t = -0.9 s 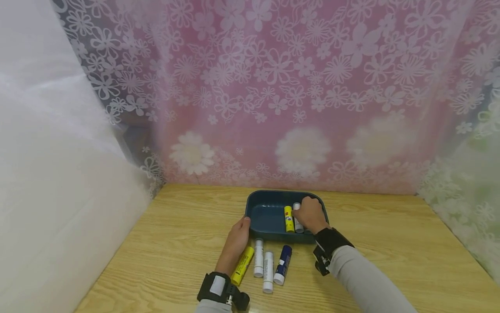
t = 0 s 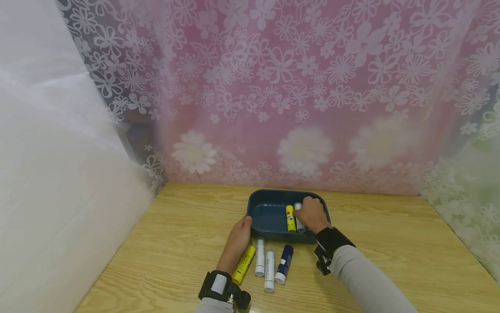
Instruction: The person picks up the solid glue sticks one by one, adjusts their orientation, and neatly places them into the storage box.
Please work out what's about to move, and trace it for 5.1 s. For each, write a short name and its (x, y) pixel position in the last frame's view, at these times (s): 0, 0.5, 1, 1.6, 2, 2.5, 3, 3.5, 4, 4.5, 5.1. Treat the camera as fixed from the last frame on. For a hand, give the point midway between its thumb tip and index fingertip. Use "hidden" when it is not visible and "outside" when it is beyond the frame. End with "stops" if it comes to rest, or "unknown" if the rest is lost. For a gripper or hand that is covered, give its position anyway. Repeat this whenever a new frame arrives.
right hand: (301, 213) (301, 213) (303, 213) (303, 212) (302, 214) (299, 215) (300, 215) (310, 206) (320, 194) (326, 207) (326, 222)

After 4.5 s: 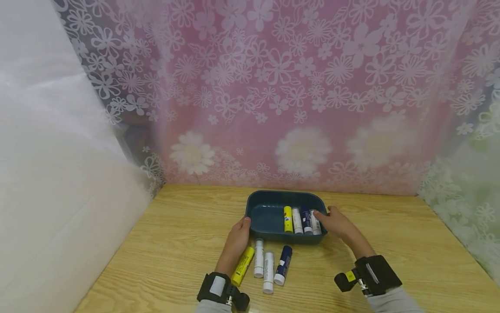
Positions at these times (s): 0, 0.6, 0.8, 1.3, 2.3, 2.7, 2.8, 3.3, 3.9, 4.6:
right hand: (325, 208) (324, 222) (329, 221) stops

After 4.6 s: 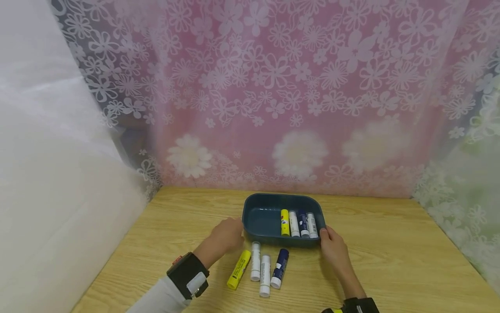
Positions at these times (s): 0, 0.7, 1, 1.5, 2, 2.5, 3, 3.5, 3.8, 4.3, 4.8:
left hand: (245, 236) (248, 257) (248, 263) (247, 263) (245, 262) (246, 261) stops

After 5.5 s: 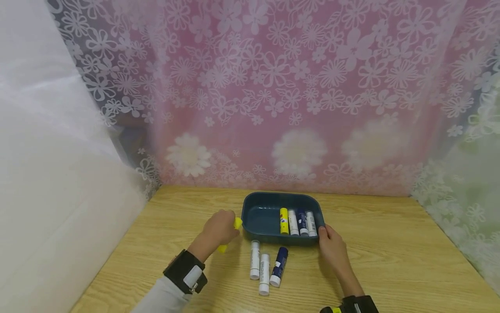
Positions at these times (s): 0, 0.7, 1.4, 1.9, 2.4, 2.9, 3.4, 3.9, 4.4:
yellow glue stick: (230, 236) (246, 215) (265, 199) (271, 206) (274, 215) (278, 219) stops
left hand: (238, 230) (254, 211) (273, 194) (279, 202) (280, 209) (283, 213) (286, 218) stops

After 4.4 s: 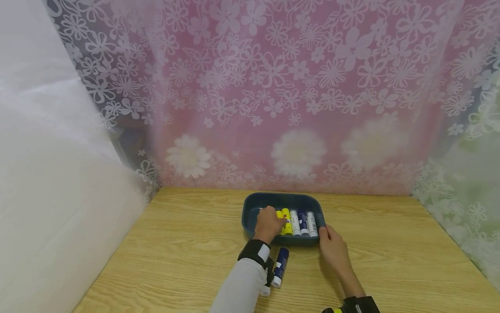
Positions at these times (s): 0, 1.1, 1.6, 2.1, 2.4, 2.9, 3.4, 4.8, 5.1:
left hand: (284, 218) (283, 218) (282, 218) (280, 217) (280, 212) (278, 211) (277, 213) (271, 242) (270, 247)

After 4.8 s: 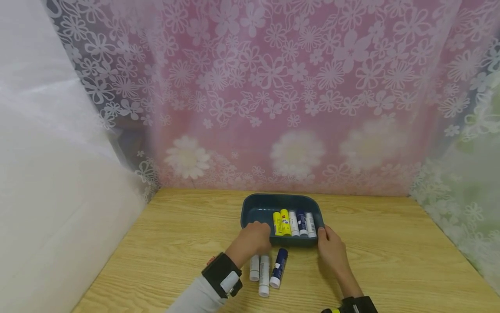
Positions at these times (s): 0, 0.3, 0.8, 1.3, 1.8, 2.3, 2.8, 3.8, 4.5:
white glue stick: (255, 262) (255, 262) (254, 262) (252, 261) hidden hidden hidden (247, 253) (249, 247)
left hand: (270, 242) (269, 247) (267, 249) (265, 251) (262, 253) (260, 254) (260, 255) (255, 249) (256, 246)

